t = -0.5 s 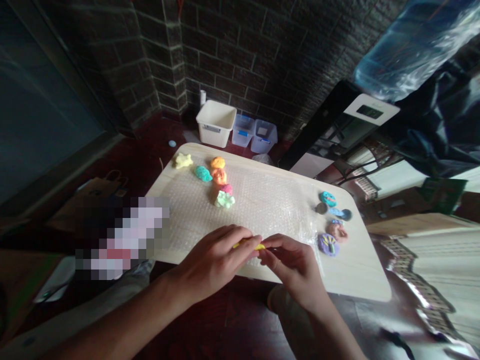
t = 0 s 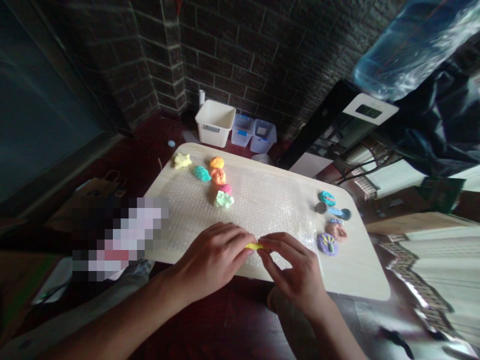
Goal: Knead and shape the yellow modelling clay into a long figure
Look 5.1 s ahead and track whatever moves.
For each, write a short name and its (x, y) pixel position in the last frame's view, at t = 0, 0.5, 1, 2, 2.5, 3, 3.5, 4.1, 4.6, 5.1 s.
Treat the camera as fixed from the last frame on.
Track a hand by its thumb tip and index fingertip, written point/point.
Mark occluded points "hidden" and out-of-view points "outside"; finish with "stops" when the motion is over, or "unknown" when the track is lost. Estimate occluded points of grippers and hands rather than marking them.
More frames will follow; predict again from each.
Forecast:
right hand: (264, 252)/(255, 248) (268, 242)/(260, 242) (267, 255)/(265, 244) (265, 253)/(261, 246) (265, 252)/(262, 238) (264, 252)/(260, 244) (266, 253)/(263, 243) (267, 255)/(265, 243) (261, 260)/(260, 248) (265, 257)/(266, 250)

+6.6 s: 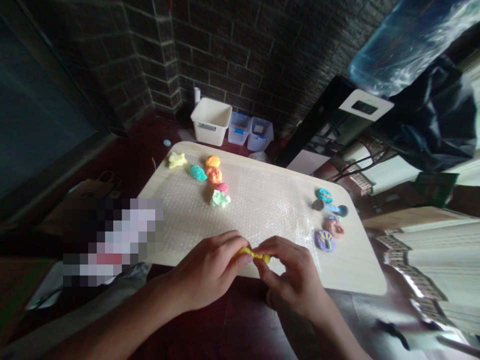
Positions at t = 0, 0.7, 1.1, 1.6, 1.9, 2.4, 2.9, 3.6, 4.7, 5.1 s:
left hand: (249, 252)/(249, 262) (252, 257)/(256, 251) (252, 251)/(256, 249) (252, 249)/(257, 238) (251, 254)/(254, 250) (251, 253)/(256, 255) (255, 252)/(255, 250) (257, 253)/(256, 254) (243, 265)/(240, 268) (248, 261)/(241, 275)
right hand: (256, 263)/(252, 260) (256, 259)/(256, 255) (260, 259)/(258, 250) (256, 261)/(254, 252) (261, 256)/(261, 246) (257, 260)/(255, 252) (261, 257)/(259, 253) (263, 262)/(261, 253) (255, 268)/(251, 269) (254, 267)/(252, 270)

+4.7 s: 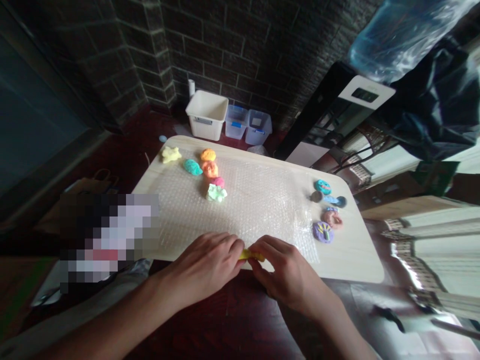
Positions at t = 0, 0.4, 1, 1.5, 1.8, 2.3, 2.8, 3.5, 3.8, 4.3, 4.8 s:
yellow modelling clay stick: (246, 255) (246, 252) (246, 253) (247, 256) (249, 259) (247, 251) (249, 252) (250, 246) (250, 248) (250, 253) (249, 247)
left hand: (240, 258)/(237, 260) (244, 254)/(238, 268) (246, 254)/(235, 273) (245, 259)/(236, 273) (251, 253)/(241, 275) (247, 260)/(243, 257) (240, 255)/(238, 260) (240, 249)/(238, 259) (243, 249)/(240, 263) (250, 249)/(237, 275) (245, 253)/(247, 257)
right hand: (252, 260)/(247, 262) (250, 259)/(248, 263) (255, 258)/(246, 259) (255, 261)/(250, 261) (255, 264)/(250, 264) (255, 256)/(252, 256) (254, 254)/(251, 257) (251, 253)/(248, 248) (252, 254)/(248, 252) (255, 260)/(252, 257) (253, 253)/(254, 248)

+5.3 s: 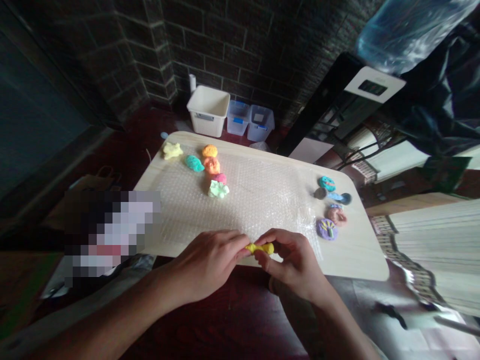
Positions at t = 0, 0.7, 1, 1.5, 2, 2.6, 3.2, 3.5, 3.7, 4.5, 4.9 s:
left hand: (246, 250)/(243, 261) (249, 241)/(237, 266) (245, 252)/(248, 250) (244, 246)/(242, 254) (242, 249)/(243, 252) (245, 250)/(235, 265) (245, 248)/(242, 258) (249, 248)/(243, 258) (247, 248)/(247, 251) (248, 245)/(248, 249) (249, 249)/(249, 256)

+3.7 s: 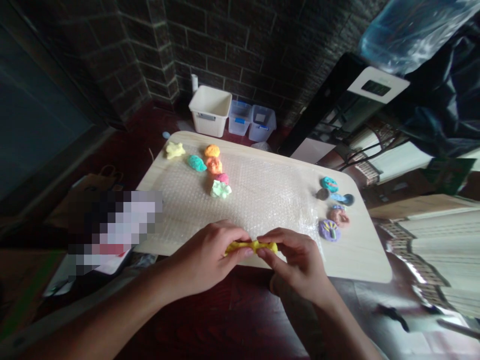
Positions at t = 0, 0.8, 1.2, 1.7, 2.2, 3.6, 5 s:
right hand: (260, 252)/(255, 244) (261, 253)/(258, 250) (262, 258)/(259, 257) (264, 252)/(263, 249) (262, 254)/(258, 251) (261, 256)/(251, 254) (257, 251)/(254, 256)

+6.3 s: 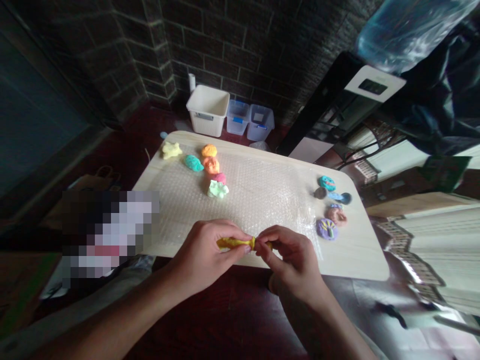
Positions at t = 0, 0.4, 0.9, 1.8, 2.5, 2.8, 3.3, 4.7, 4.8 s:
left hand: (249, 245)/(256, 244) (250, 247)/(258, 248) (249, 246)/(255, 243) (244, 248)/(252, 253) (250, 250)/(252, 256) (249, 247)/(251, 256) (248, 249)/(238, 267) (248, 245)/(251, 250) (248, 245)/(251, 248)
right hand: (257, 246)/(255, 250) (259, 249)/(256, 250) (258, 252)/(255, 250) (252, 254)/(252, 250) (256, 253)/(251, 244) (258, 250)/(254, 247) (255, 256)/(252, 254) (256, 251)/(256, 248) (257, 251)/(257, 246)

